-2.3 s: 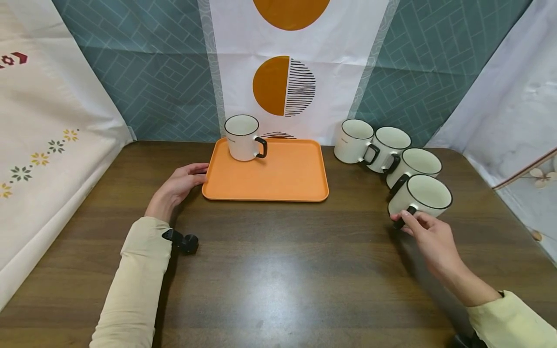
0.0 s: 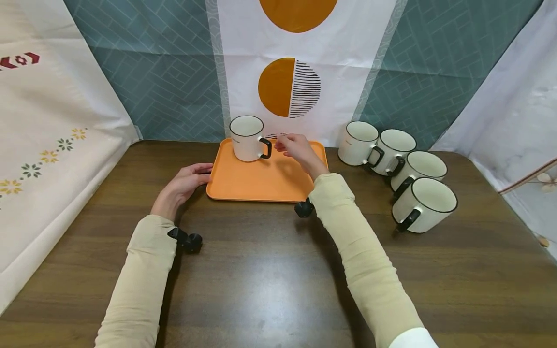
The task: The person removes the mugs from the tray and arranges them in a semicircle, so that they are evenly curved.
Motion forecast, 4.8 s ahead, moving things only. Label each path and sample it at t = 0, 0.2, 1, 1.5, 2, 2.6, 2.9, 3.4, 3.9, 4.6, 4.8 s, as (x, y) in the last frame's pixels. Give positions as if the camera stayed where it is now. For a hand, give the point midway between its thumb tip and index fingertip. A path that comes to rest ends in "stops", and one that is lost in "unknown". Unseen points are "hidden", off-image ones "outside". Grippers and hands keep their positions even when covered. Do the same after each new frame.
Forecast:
white mug with black rim: (247, 138) (247, 138) (249, 140) (255, 145) (273, 155) (298, 160) (315, 174) (352, 197) (364, 205) (371, 208) (375, 208)
right hand: (274, 140) (265, 140) (260, 147) (266, 149) (289, 156) (321, 166) (341, 183) (378, 208) (382, 222) (387, 232) (389, 232)

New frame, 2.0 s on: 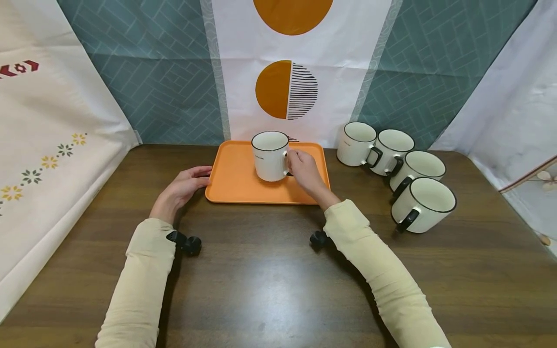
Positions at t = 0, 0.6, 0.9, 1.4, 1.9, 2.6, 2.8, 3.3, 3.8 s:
white mug with black rim: (271, 157) (295, 162) (313, 176) (350, 198) (363, 206) (370, 209) (374, 209) (383, 209) (386, 207)
right hand: (287, 158) (318, 167) (338, 184) (376, 209) (380, 223) (385, 232) (388, 232) (394, 232) (396, 230)

